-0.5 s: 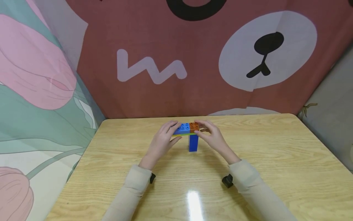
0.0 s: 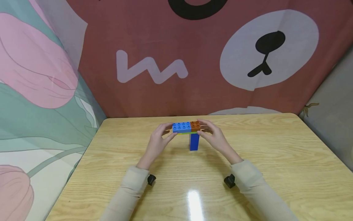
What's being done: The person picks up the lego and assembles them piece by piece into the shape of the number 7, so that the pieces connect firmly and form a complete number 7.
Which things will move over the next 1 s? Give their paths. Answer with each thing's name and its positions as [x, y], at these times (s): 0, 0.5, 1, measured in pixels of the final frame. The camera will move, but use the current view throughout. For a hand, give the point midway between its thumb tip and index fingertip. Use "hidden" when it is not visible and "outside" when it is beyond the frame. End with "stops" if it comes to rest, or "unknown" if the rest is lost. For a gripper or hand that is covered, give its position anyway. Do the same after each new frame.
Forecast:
lego brick assembly shaped like a 7: [192, 134] [193, 139] [196, 144]
right hand: [199, 126] [199, 128] [200, 134]

